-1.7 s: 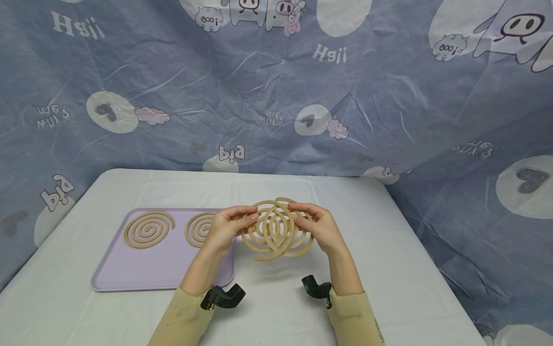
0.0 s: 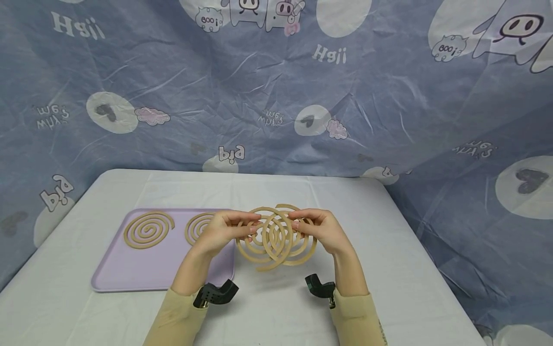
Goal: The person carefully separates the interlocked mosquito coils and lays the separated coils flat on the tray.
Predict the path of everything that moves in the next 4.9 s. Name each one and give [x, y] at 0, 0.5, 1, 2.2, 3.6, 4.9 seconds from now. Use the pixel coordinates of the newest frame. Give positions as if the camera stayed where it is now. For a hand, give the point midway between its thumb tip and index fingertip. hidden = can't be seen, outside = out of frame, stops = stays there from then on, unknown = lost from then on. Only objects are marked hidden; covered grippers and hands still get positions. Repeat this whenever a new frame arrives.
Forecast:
left hand: [263, 224] [264, 221] [264, 237] [268, 233] [266, 223] [268, 225]

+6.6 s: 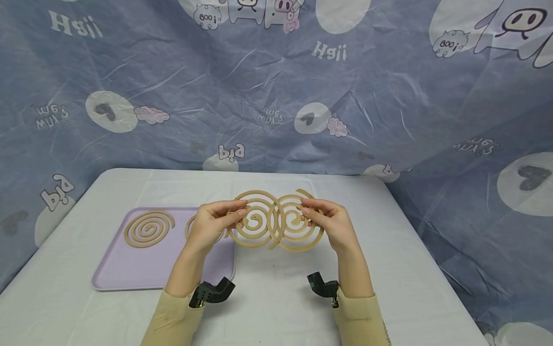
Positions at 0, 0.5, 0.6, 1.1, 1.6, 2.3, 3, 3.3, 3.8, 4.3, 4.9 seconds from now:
tan spiral mosquito coil: [255, 219] [256, 240] [254, 242] [258, 218] [256, 238] [255, 215] [253, 227] [248, 210] [245, 202] [241, 204] [238, 212]
tan spiral mosquito coil: [296, 222] [294, 238] [296, 240] [292, 219] [291, 239] [296, 216] [294, 231] [298, 215] [293, 210] [289, 212] [285, 221]
left hand: [251, 209] [257, 231] [257, 232] [258, 211] [257, 225] [248, 210] [248, 221] [242, 208] [238, 202] [234, 203] [232, 210]
right hand: [309, 206] [303, 222] [303, 223] [305, 205] [300, 221] [310, 205] [307, 218] [313, 205] [311, 205] [315, 209] [309, 219]

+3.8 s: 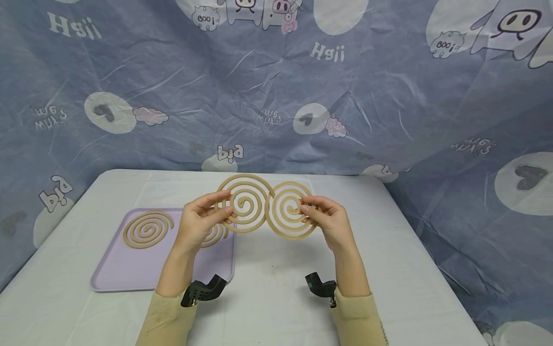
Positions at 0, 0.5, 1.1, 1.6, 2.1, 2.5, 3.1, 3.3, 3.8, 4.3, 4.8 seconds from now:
tan spiral mosquito coil: [244, 203] [239, 205] [237, 213] [228, 215] [224, 214] [221, 213] [212, 211] [207, 213] [171, 230] [138, 245] [136, 255]
tan spiral mosquito coil: [291, 210] [287, 212] [283, 221] [268, 228] [268, 220] [267, 203] [263, 212] [260, 213] [237, 228] [208, 247] [197, 259]
left hand: [236, 202] [233, 204] [230, 210] [223, 213] [218, 212] [215, 211] [205, 210] [200, 212] [164, 228] [131, 238] [133, 246]
right hand: [309, 205] [313, 209] [307, 219] [292, 234] [291, 229] [292, 215] [293, 204] [289, 205] [263, 216] [232, 232] [220, 241]

